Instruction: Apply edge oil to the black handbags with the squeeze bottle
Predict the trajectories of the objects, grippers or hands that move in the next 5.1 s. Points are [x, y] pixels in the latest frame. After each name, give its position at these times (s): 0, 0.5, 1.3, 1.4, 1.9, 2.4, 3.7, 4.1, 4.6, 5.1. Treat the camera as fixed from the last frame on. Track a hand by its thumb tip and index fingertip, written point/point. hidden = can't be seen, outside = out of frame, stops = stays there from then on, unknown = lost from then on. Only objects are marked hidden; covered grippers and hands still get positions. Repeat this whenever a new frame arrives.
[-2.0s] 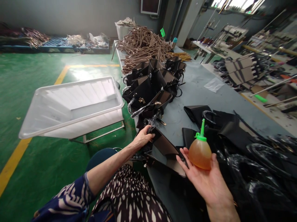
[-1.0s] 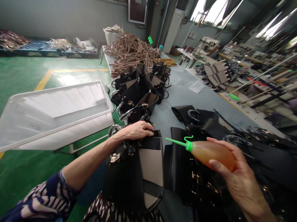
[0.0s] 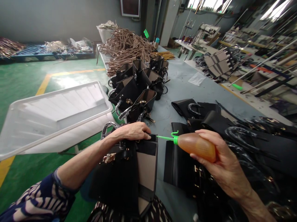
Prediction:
squeeze bottle with green nozzle: [196, 146] [195, 146] [195, 149] [193, 149] [193, 154] [192, 159] [190, 176] [190, 180] [189, 177] [196, 163]
black handbag with tan panels: [126, 174] [126, 174] [127, 169] [128, 168] [129, 168] [128, 166] [130, 162] [131, 160] [133, 156] [134, 133]
left hand: [150, 138]/[147, 141] [150, 138]/[148, 141] [150, 137]/[145, 140] [151, 137]/[145, 140] [150, 138]/[146, 140] [149, 138]/[146, 140] [149, 136]/[146, 139] [150, 135]/[147, 137] [149, 132]/[147, 135] [140, 133]/[143, 124]
right hand: [193, 154]/[199, 136] [193, 155]/[198, 138] [192, 156]/[195, 138] [191, 157]/[194, 138] [190, 161]/[192, 143] [190, 166]/[190, 148] [187, 184]/[186, 164] [188, 189]/[187, 169] [188, 182]/[187, 164] [197, 163]/[198, 152]

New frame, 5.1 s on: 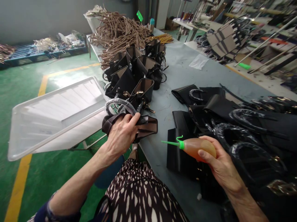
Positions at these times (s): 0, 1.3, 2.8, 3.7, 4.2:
squeeze bottle with green nozzle: [198, 149] [175, 125] [176, 133] [176, 137] [176, 136]
black handbag with tan panels: [131, 125] [128, 129] [131, 136] stops
left hand: [137, 125]/[140, 115] [138, 128]/[137, 117] [139, 141]/[140, 133] stops
right hand: [198, 149]/[199, 138] [172, 128]/[175, 119] [173, 136]/[175, 126] [173, 139]/[177, 129] [173, 138]/[177, 129]

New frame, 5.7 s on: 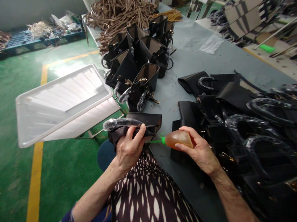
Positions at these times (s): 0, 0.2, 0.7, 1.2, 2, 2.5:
squeeze bottle with green nozzle: [178, 140] [178, 141] [177, 144] [177, 146] [179, 149] [179, 149]
right hand: [174, 143]/[178, 131] [174, 144]/[178, 131] [174, 148]/[177, 134] [175, 147]/[178, 136] [178, 146]/[181, 138] [178, 146]/[181, 140]

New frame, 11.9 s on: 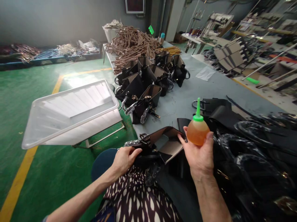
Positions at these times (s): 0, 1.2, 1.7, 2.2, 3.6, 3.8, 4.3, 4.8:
squeeze bottle with green nozzle: [198, 131] [197, 141] [211, 169] hidden [209, 153] [209, 154] [211, 155] [211, 160]
black handbag with tan panels: [159, 150] [158, 147] [145, 156] [136, 176] [143, 178] [143, 179] [145, 177] [146, 175]
left hand: [140, 147]/[136, 157] [144, 136]/[146, 133] [141, 134]/[139, 139] [139, 139]/[144, 142] [150, 145]/[154, 148] [151, 144]/[154, 148] stops
right hand: [211, 131]/[201, 125] [210, 139]/[198, 134] [225, 162]/[205, 156] unknown

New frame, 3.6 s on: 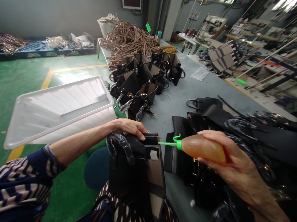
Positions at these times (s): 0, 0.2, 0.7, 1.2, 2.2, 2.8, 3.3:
squeeze bottle with green nozzle: [202, 149] [202, 150] [204, 151] [204, 155] [203, 167] [202, 176] [202, 182]
black handbag with tan panels: [137, 176] [138, 176] [139, 174] [140, 172] [142, 171] [142, 170] [143, 169]
left hand: [145, 142]/[149, 145] [146, 142]/[149, 145] [147, 142]/[150, 146] [148, 142]/[151, 145] [149, 143]/[152, 146] stops
right hand: [201, 157]/[202, 137] [201, 157]/[200, 138] [202, 158]/[204, 138] [201, 163]/[201, 142] [201, 175]/[198, 154] [199, 186]/[196, 163] [199, 192]/[194, 169]

